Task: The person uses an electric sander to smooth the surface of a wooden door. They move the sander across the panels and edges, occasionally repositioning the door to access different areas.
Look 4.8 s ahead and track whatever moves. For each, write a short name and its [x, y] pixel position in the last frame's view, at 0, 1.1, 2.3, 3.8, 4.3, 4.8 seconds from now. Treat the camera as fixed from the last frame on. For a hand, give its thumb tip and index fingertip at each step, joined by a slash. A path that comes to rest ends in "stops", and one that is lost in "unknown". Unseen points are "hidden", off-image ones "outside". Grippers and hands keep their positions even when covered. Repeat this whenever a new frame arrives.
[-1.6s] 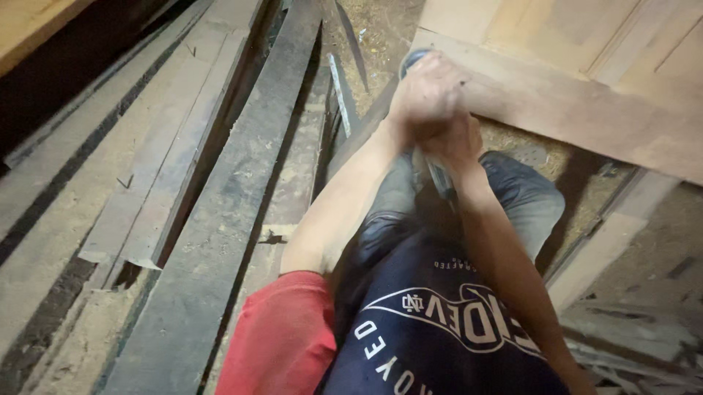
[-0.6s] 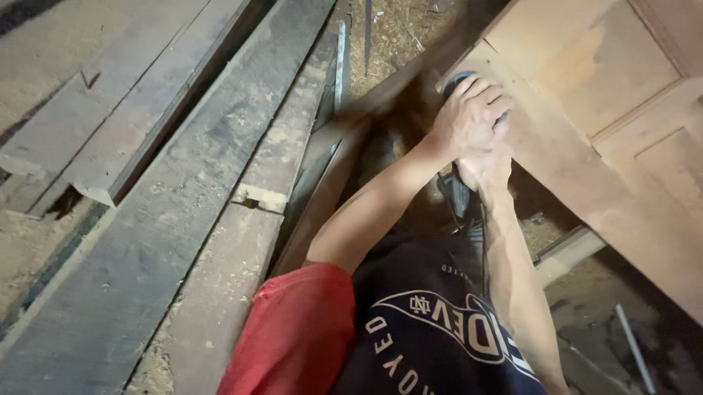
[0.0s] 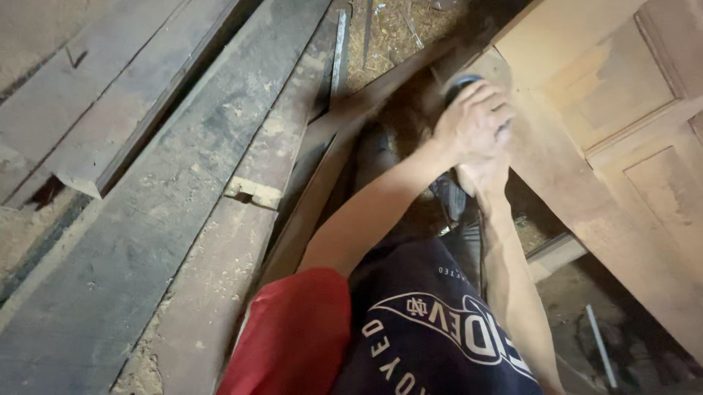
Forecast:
grey and red electric sander: [467, 137] [559, 248] [489, 144] [647, 309] [658, 320] [598, 252]
left hand: [508, 125]/[509, 115] [594, 272]/[603, 263] [511, 151]/[519, 149] [621, 239]/[638, 228] [618, 238]/[637, 229] [609, 208]/[632, 197]
right hand: [458, 146]/[474, 131] [557, 242]/[574, 243] [463, 153]/[480, 148] [639, 303]/[639, 300] [650, 315]/[653, 309] [593, 255]/[583, 254]

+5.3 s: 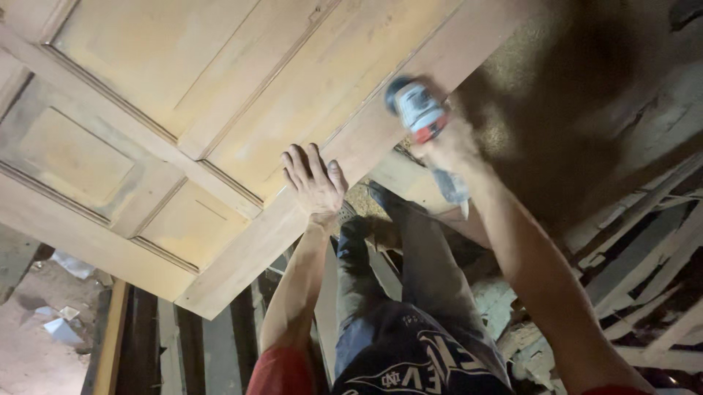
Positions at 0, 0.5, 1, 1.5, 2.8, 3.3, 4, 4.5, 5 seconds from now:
grey and red electric sander: [428, 129] [456, 112] [468, 123] [365, 180] [316, 209] [395, 135] [541, 20] [395, 142] [306, 259]
black power cord: [482, 146] [482, 146] [482, 146] hidden [351, 291] [348, 312] [481, 196] [390, 264] outside
left hand: [333, 163]/[310, 146] [331, 162]/[308, 146] [330, 164]/[309, 146] [313, 177]/[298, 160] [328, 306]/[325, 300] [291, 337]/[285, 349] [406, 239]/[395, 247] [369, 257]/[361, 265] [231, 392]/[236, 394]
right hand: [414, 153]/[428, 125] [441, 137]/[454, 116] [452, 147]/[470, 122] [371, 204]/[384, 158] [311, 235]/[318, 206] [384, 160]/[395, 134] [525, 47]/[527, 28] [391, 167]/[392, 147] [312, 233]/[279, 247]

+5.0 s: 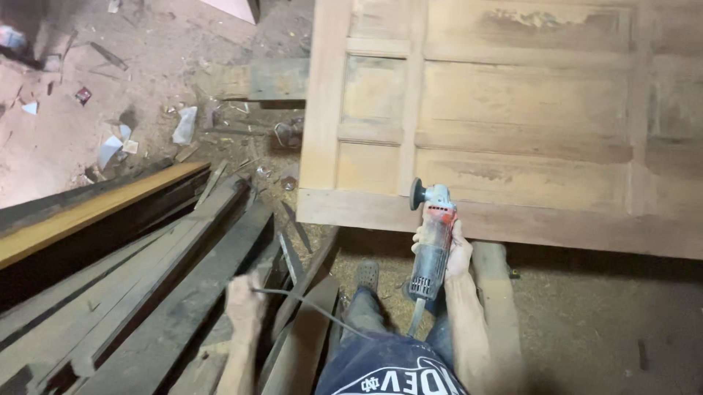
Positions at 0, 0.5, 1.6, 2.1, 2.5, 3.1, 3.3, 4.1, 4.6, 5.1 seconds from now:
grey and red electric sander: [435, 234] [381, 251] [388, 195] [304, 164] [350, 128] [524, 343] [547, 367] [602, 250] [593, 218] [598, 269]
black power cord: [302, 300] [226, 269] [228, 233] [153, 128] outside [482, 211] [494, 193] [435, 171] [415, 175] [418, 177]
left hand: [256, 274]/[252, 280] [146, 210]/[138, 201] [147, 207]/[150, 201] outside outside [534, 275]/[555, 275] [529, 255]/[545, 246] [479, 238]/[492, 217] [477, 240]/[494, 224] [478, 245]/[483, 225]
right hand: [461, 221]/[428, 213] [382, 245]/[378, 243] [387, 184]/[381, 185] [302, 156]/[298, 160] [346, 121]/[345, 123] [525, 332]/[526, 331] [548, 359]/[543, 357] [596, 245]/[592, 241] [587, 222]/[582, 217] [621, 277]/[583, 265]

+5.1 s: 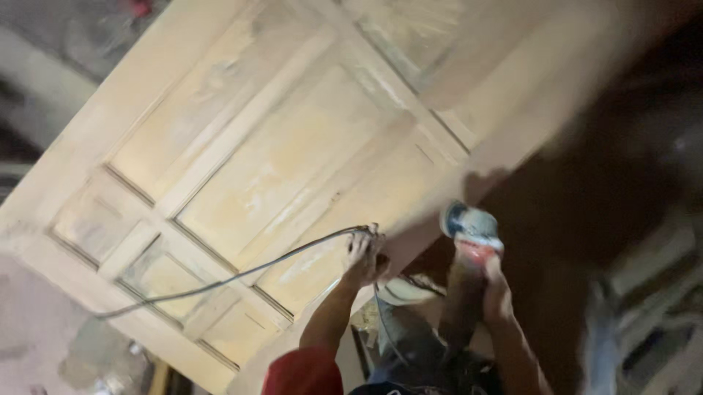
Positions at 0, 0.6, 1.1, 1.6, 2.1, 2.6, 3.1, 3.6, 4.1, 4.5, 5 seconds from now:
grey and red electric sander: [472, 258] [496, 223] [530, 211] [482, 233] [455, 228] [530, 157] [494, 199] [515, 159] [563, 137] [512, 183] [508, 176]
black power cord: [297, 251] [301, 288] [301, 288] [301, 288] [319, 293] [346, 267] stops
left hand: [389, 267]/[379, 241] [519, 282]/[484, 249] [563, 262]/[521, 235] [525, 286]/[482, 256] [472, 287]/[442, 265] [434, 191]/[420, 172] [422, 190]/[410, 173] [432, 135]/[401, 119] [431, 135]/[402, 121] [406, 176]/[388, 149] [401, 182]/[394, 149]
right hand: [492, 257]/[461, 257] [532, 216]/[498, 215] [549, 200]/[525, 201] [490, 225]/[484, 227] [455, 247]/[467, 211] [517, 171]/[522, 158] [491, 211]/[500, 191] [509, 176]/[523, 152] [545, 147]/[551, 134] [504, 195]/[514, 173] [494, 195]/[502, 171]

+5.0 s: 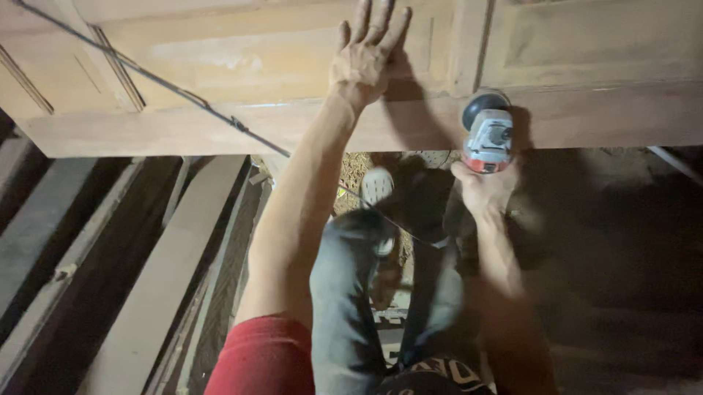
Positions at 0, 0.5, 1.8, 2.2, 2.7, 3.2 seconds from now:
grey and red electric sander: [485, 156] [370, 158] [677, 157] outside [526, 142] outside
black power cord: [231, 122] [226, 128] [496, 130] [496, 95] [444, 121] outside
left hand: [382, 61]/[409, 7] [266, 127]/[233, 130] [535, 203]/[531, 204] [513, 183]/[504, 182] [479, 193]/[477, 183] [665, 150]/[646, 151]
right hand: [454, 162]/[487, 145] [360, 168]/[392, 138] [645, 165]/[673, 149] [690, 166]/outside [513, 160]/[561, 134] outside

